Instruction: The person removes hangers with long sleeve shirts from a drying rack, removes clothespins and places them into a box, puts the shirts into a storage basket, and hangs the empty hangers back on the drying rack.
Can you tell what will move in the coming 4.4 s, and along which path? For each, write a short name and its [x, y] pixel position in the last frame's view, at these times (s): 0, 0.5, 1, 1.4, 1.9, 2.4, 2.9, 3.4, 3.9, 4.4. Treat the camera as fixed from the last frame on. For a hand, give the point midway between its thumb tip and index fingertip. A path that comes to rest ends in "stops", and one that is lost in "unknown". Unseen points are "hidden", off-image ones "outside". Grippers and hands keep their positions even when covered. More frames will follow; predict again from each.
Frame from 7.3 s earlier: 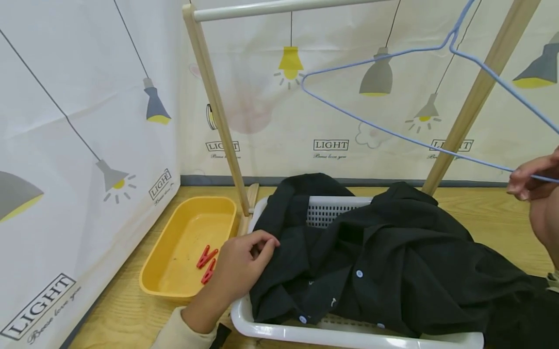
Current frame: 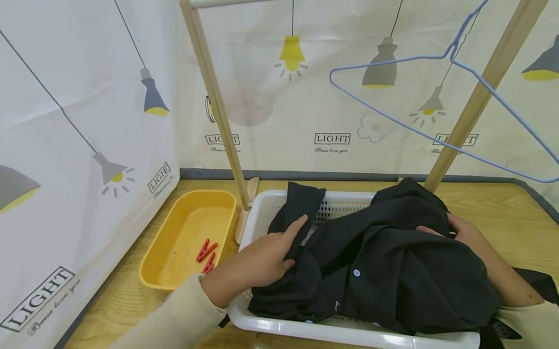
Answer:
left hand: [302, 235] [290, 242] [284, 257] [277, 263] [284, 267] [281, 240] stops
right hand: [421, 221] [421, 220] [422, 221] [422, 220] [422, 220] [452, 220] [437, 231] [435, 234] [439, 218] [408, 238]

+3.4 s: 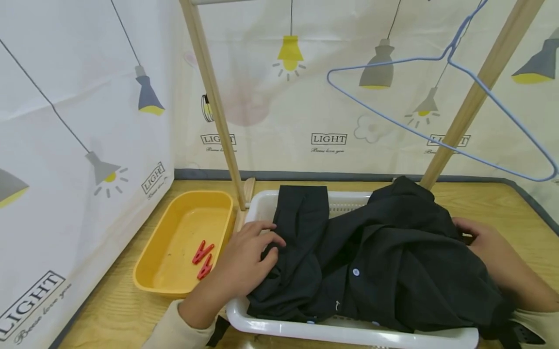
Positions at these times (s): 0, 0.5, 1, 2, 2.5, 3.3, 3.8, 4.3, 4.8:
black long sleeve shirt: [378, 262] [377, 260] [371, 259] [363, 267] [365, 265] [365, 266] [367, 266] [366, 265] [357, 270]
right hand: [430, 233] [436, 217] [406, 238] [380, 268] [404, 233] [413, 228] [426, 232] [429, 218] [382, 249]

